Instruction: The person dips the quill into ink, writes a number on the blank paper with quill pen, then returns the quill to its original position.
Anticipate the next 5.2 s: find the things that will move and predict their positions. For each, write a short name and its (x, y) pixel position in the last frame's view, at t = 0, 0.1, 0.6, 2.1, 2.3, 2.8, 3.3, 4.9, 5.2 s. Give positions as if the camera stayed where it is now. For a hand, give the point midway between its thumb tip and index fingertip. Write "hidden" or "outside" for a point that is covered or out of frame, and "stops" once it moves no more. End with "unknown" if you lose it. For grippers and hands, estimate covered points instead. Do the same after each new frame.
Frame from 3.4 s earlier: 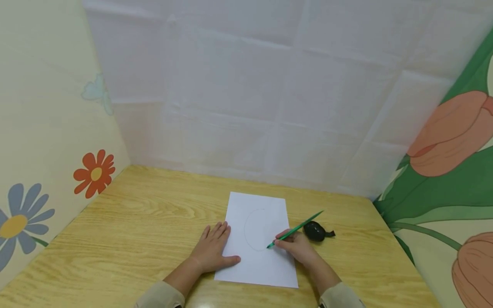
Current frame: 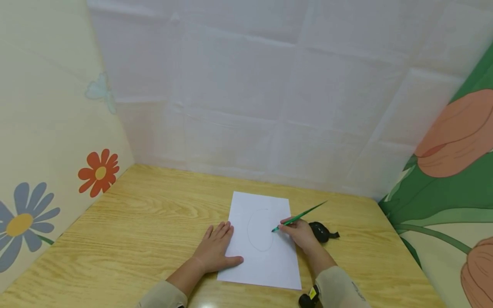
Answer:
green feather quill pen: (299, 216) (298, 216) (296, 214) (291, 211) (291, 210) (288, 209) (286, 208) (278, 207) (276, 206)
right hand: (271, 225) (271, 225) (270, 223) (265, 220) (264, 220) (262, 219) (261, 219) (253, 218) (250, 217)

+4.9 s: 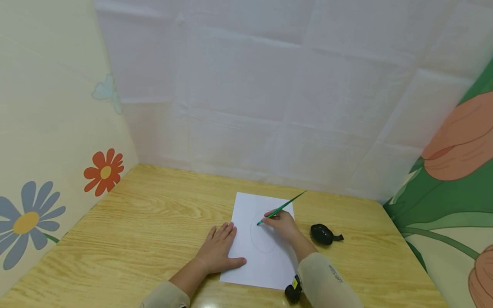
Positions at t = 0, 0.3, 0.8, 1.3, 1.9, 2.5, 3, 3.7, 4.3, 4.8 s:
green feather quill pen: (281, 208) (279, 207) (277, 207) (276, 207) (285, 207) (302, 210) (319, 215) (342, 222) (358, 233) (362, 237)
right hand: (256, 219) (253, 218) (251, 218) (250, 218) (259, 216) (273, 217) (288, 218) (307, 222) (322, 225) (325, 227)

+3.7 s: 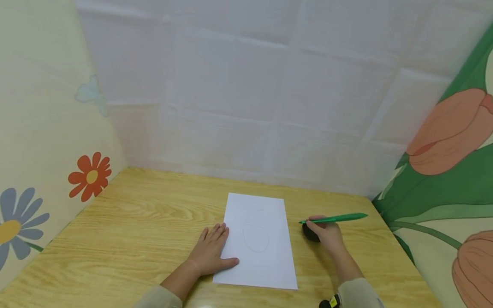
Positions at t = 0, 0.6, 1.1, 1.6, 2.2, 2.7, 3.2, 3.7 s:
green feather quill pen: (333, 219) (348, 229) (353, 233) (340, 237) (340, 237) (335, 238) (336, 253) (336, 259)
right hand: (299, 220) (314, 223) (317, 224) (319, 221) (329, 219) (330, 217) (326, 229) (324, 236)

